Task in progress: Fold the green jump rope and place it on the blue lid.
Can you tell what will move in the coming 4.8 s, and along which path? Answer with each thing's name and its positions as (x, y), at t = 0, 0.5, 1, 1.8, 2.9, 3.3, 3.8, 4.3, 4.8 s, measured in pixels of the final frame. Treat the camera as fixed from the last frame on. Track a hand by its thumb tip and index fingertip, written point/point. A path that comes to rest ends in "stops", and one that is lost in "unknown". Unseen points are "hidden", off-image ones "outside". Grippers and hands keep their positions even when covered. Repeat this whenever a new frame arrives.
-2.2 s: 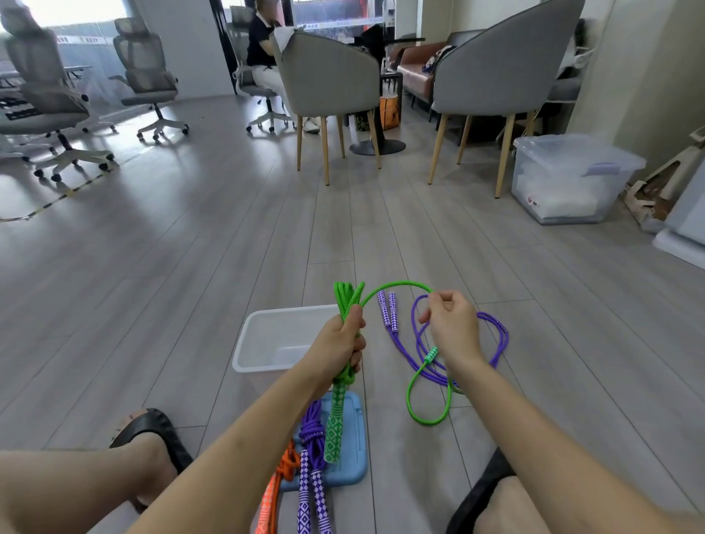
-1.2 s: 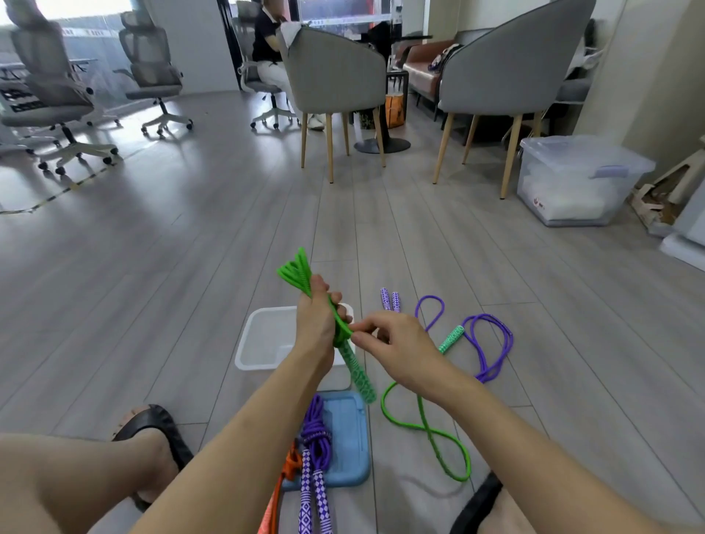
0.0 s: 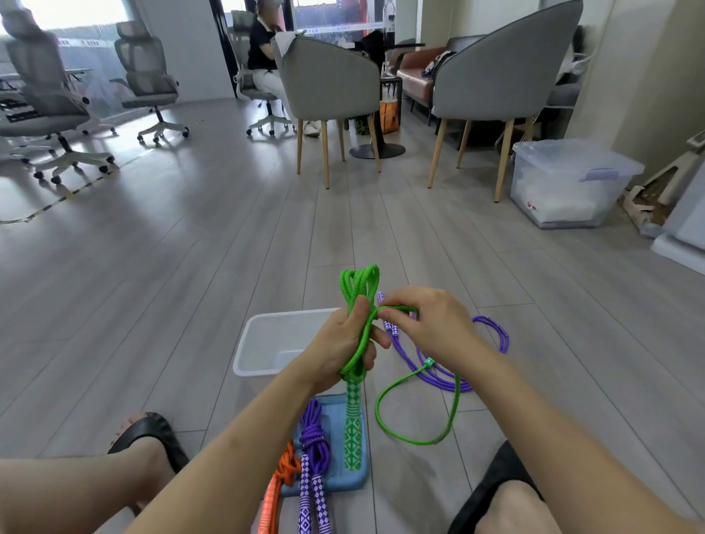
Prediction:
green jump rope: (360, 319) (363, 317) (370, 319) (394, 318) (406, 295) (405, 288) (373, 276) (421, 388) (374, 291)
left hand: (370, 294)/(387, 318) (391, 331)/(386, 316) (393, 336)/(392, 303) (402, 339)/(393, 288) (408, 310)/(401, 273) (400, 295)/(398, 282) (366, 279)/(365, 296) (406, 394)/(389, 398) (366, 296)/(370, 311)
right hand: (380, 307)/(380, 304) (393, 315)/(389, 318) (377, 307)/(372, 303) (386, 291)/(388, 307) (415, 269)/(424, 287) (418, 266)/(422, 285) (409, 298)/(391, 309) (421, 342)/(439, 354) (389, 310)/(379, 324)

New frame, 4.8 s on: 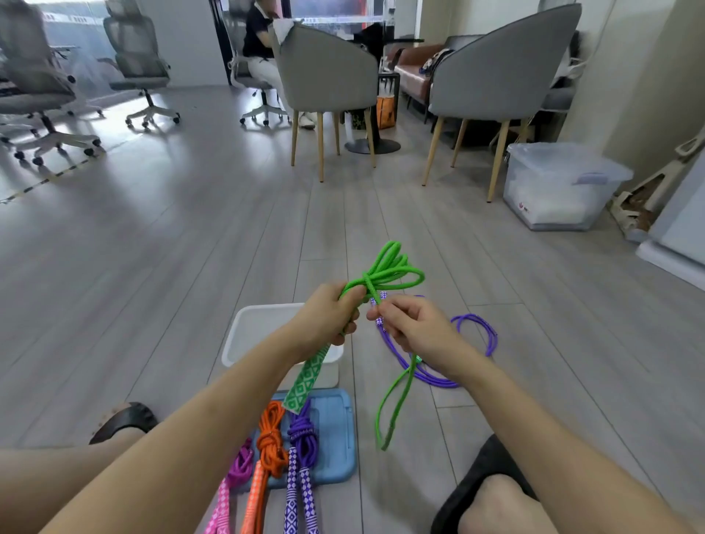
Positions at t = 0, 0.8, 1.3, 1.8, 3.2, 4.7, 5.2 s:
green jump rope: (369, 284) (392, 361) (384, 283) (405, 374) (371, 299) (368, 274) (404, 302)
left hand: (361, 289)/(364, 304) (387, 360)/(373, 370) (375, 275)/(368, 292) (387, 365)/(378, 370) (353, 295)/(351, 302) (351, 276)/(353, 287) (384, 288)/(374, 302)
right hand: (383, 304)/(372, 317) (385, 339)/(391, 350) (395, 310)/(391, 326) (389, 342)/(407, 350) (400, 298)/(402, 308) (395, 298)/(385, 306) (412, 321)/(419, 333)

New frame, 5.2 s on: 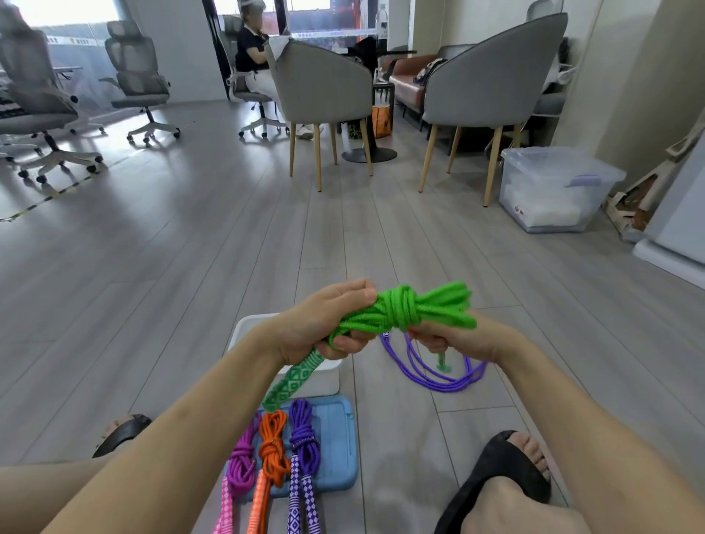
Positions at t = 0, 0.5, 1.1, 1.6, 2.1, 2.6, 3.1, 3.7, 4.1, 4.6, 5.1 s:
green jump rope: (398, 307) (369, 318) (387, 276) (393, 270) (394, 266) (380, 273) (394, 263) (391, 267) (394, 259) (385, 263) (390, 271)
left hand: (377, 294)/(368, 309) (356, 313)/(354, 324) (374, 278)/(396, 294) (386, 286)/(399, 283) (389, 286)/(390, 286) (389, 293)/(387, 285) (380, 277)/(391, 277) (381, 282)/(380, 289) (403, 286)/(396, 282) (387, 284)/(397, 284) (386, 306)/(390, 295)
right hand: (407, 326)/(415, 338) (379, 305)/(383, 321) (403, 278)/(403, 292) (410, 263)/(386, 268) (411, 263)/(390, 262) (400, 269)/(384, 262) (408, 263)/(387, 266) (407, 265)/(386, 262) (405, 264)/(385, 260) (390, 291)/(386, 254) (397, 303)/(385, 297)

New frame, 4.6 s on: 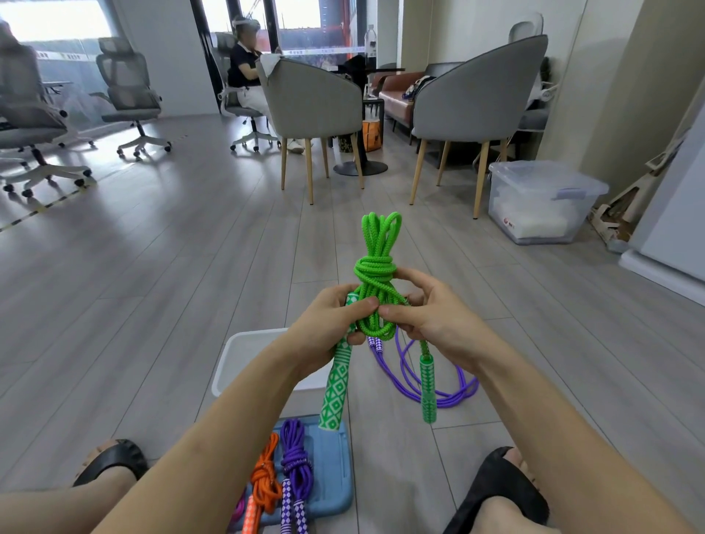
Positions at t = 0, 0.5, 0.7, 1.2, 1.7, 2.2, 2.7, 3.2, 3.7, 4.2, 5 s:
green jump rope: (376, 281) (382, 289) (386, 291) (388, 290) (389, 291) (388, 294) (393, 297) (394, 300) (392, 297) stops
left hand: (378, 302)/(388, 302) (377, 324)/(382, 313) (391, 326)/(390, 312) (384, 330)/(388, 319) (378, 322)/(381, 314) (392, 327)/(390, 316) (388, 332)/(396, 314) (381, 331)/(391, 315) (380, 323)/(386, 311) (383, 323)/(393, 312) (379, 334)/(378, 302)
right hand: (381, 310)/(377, 272) (388, 321)/(377, 315) (393, 317)/(388, 322) (392, 314)/(386, 315) (390, 319)/(383, 317) (392, 315)/(382, 311) (388, 320)/(385, 322) (393, 327)/(388, 328) (390, 320)/(387, 316) (397, 317)/(388, 307) (387, 328)/(380, 325)

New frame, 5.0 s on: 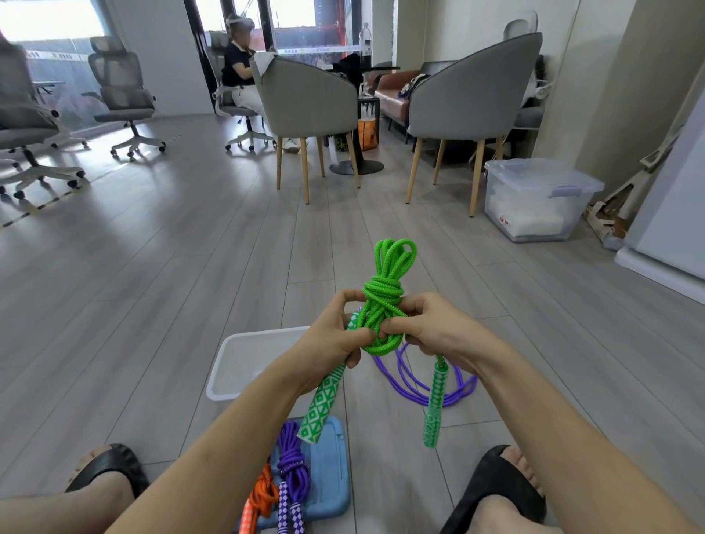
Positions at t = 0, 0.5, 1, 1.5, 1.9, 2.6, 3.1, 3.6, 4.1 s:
green jump rope: (383, 298) (384, 302) (382, 311) (377, 308) (383, 303) (356, 322) (366, 326) (352, 299) (358, 306)
left hand: (374, 335)/(373, 302) (389, 332)/(372, 318) (378, 326)/(363, 302) (373, 330)/(356, 314) (374, 331)/(370, 304) (373, 349)/(380, 336) (366, 297)/(381, 326) (349, 275)/(355, 301) (361, 285)/(365, 305)
right hand: (383, 329)/(375, 326) (385, 326)/(376, 327) (378, 333)/(377, 337) (387, 333)/(388, 327) (388, 320)/(384, 331) (365, 321)/(369, 350) (367, 305)/(372, 339) (372, 365)/(367, 357) (397, 298)/(391, 292)

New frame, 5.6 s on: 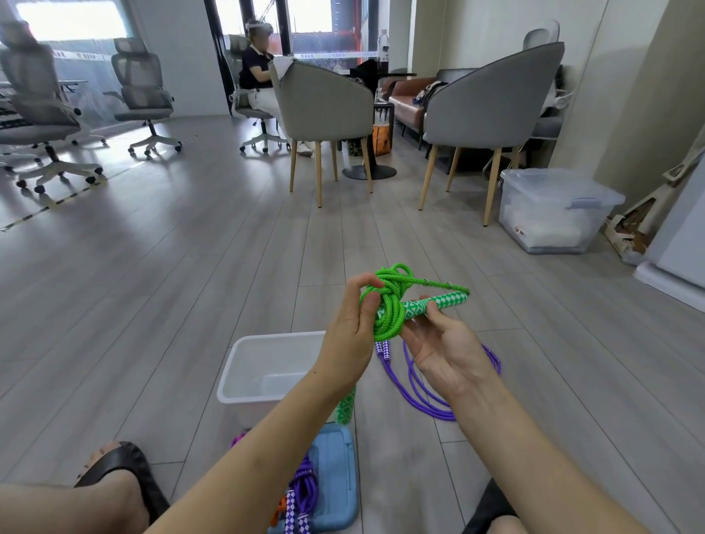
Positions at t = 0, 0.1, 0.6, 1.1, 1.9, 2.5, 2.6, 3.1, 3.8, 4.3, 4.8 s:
green jump rope: (391, 302) (393, 301) (395, 298) (389, 290) (376, 288) (381, 283) (390, 286) (386, 282) (383, 281) (401, 287) (410, 315)
left hand: (378, 289)/(386, 285) (375, 291)/(390, 293) (372, 296)/(391, 295) (365, 289)/(375, 288) (348, 281)/(360, 282) (362, 270)/(370, 279) (380, 268)/(376, 277) (389, 287)/(369, 272) (375, 283)/(357, 285) (397, 297)/(386, 291) (407, 303)/(417, 307)
right hand: (422, 302)/(410, 301) (421, 303)/(412, 302) (417, 307)/(398, 299) (423, 293)/(416, 286) (407, 302)/(389, 297) (425, 290)/(409, 288) (424, 293)/(411, 293) (423, 290)/(410, 287) (426, 290)/(429, 289) (439, 293)/(406, 288) (432, 282)/(409, 295)

